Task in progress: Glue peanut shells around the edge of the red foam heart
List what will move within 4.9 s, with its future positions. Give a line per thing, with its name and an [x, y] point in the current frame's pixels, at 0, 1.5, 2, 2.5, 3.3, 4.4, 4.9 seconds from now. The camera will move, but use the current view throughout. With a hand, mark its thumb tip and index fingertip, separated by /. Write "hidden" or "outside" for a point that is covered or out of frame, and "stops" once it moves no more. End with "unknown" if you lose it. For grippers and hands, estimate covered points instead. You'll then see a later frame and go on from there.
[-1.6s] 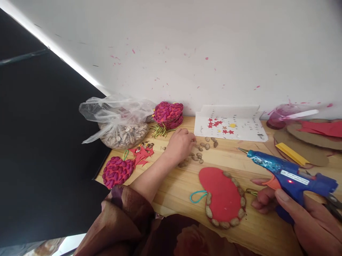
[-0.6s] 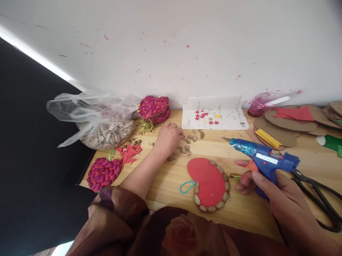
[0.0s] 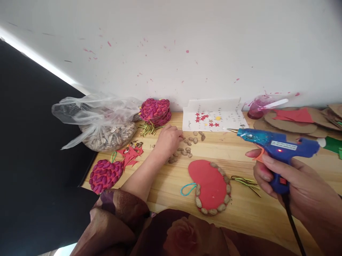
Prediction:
blue hot glue gun: [279, 147] [272, 162] [261, 171] [260, 170] [257, 169] [253, 174] [251, 171]
left hand: [181, 137]/[182, 139] [208, 152]/[204, 150] [206, 153]/[202, 152] [206, 153]/[203, 153] [205, 153]/[202, 152] [203, 151]/[201, 149] [203, 151]/[200, 150]
right hand: [259, 154]/[251, 156] [263, 169]/[245, 171] [251, 179]/[243, 181] [250, 176]/[244, 183] [247, 177]/[241, 183] [242, 182]/[241, 189] unknown

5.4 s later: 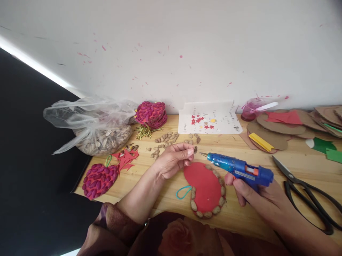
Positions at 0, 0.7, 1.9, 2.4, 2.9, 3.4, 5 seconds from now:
blue hot glue gun: [242, 171] [239, 157] [238, 157] [238, 157] [238, 157] [238, 157] hidden
small peanut shell: [195, 149] hidden hidden hidden [201, 163] hidden hidden
left hand: [195, 151]/[193, 151] [200, 162]/[202, 167] [199, 164]/[200, 167] [198, 165]/[201, 166] [194, 162]/[199, 163] [194, 174]/[206, 164] [195, 178]/[205, 165]
right hand: [232, 179]/[231, 184] [234, 160]/[227, 172] [233, 160]/[229, 176] [232, 159]/[229, 174] [232, 159]/[229, 173] [232, 159]/[227, 171] unknown

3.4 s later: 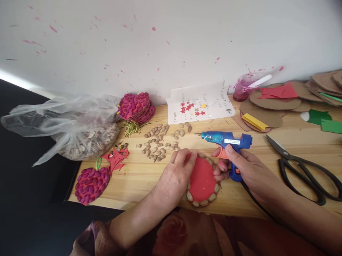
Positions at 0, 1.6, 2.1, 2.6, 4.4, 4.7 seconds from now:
left hand: [186, 166]/[199, 154] [189, 169]/[198, 154] [149, 130]/[153, 127] [151, 131]/[156, 126] [141, 137]/[144, 134] [141, 136]/[141, 138]

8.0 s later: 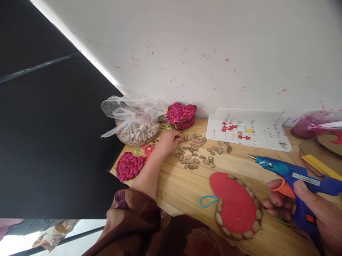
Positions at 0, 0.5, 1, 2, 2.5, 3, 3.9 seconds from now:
black-handled scissors: outside outside outside outside outside outside [274, 210]
small peanut shell: hidden hidden hidden [182, 138] [217, 181] [215, 193] [239, 216]
left hand: [180, 139]/[183, 140] [179, 139]/[181, 138] [178, 140]/[179, 140] [184, 140]/[180, 140] [215, 188]/[207, 185] [213, 197]/[209, 198] [240, 223]/[235, 223]

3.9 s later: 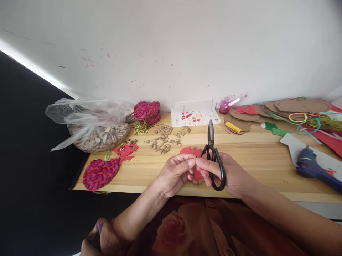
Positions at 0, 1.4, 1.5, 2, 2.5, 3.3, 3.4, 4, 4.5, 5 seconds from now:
black-handled scissors: [212, 150] [213, 164] [213, 165] [215, 164] [214, 164] [214, 163] [212, 156] [208, 152] [197, 161] [207, 152]
small peanut shell: [195, 159] [193, 169] [193, 170] [194, 170] [192, 171] hidden hidden hidden hidden hidden
left hand: [195, 161]/[195, 166] [194, 172]/[195, 172] [194, 172]/[194, 170] [194, 173]/[194, 169] [192, 173]/[193, 172] [190, 173]/[192, 170] [191, 172]/[194, 168] [184, 160]/[188, 151] [180, 152]/[194, 154] [194, 165]/[196, 155]
right hand: [195, 163]/[206, 173] [218, 167]/[223, 166] [217, 168]/[224, 167] [217, 167]/[226, 167] [218, 169]/[227, 167] [206, 174]/[222, 176] [200, 170]/[211, 178] [194, 160]/[200, 170] [195, 171]/[202, 171] [193, 164]/[196, 164]

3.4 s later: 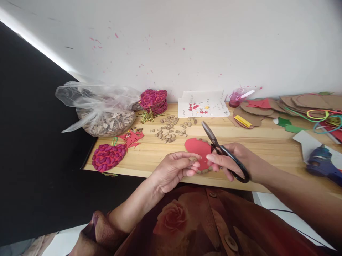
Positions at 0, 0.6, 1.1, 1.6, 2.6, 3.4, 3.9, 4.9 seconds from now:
black-handled scissors: [219, 148] [215, 144] [202, 152] [214, 143] [218, 154] stops
left hand: [197, 161]/[199, 158] [191, 149]/[195, 142] [187, 142]/[201, 144] [201, 154]/[203, 145] [197, 155]/[196, 152] [199, 159]/[199, 153] [200, 160]/[199, 155] [197, 159]/[195, 156]
right hand: [206, 160]/[217, 169] [201, 150]/[206, 160] [201, 161]/[207, 162] [199, 153]/[201, 154] [208, 161]/[219, 165] [218, 157]/[222, 153] [219, 158]/[229, 161] [220, 156]/[230, 162]

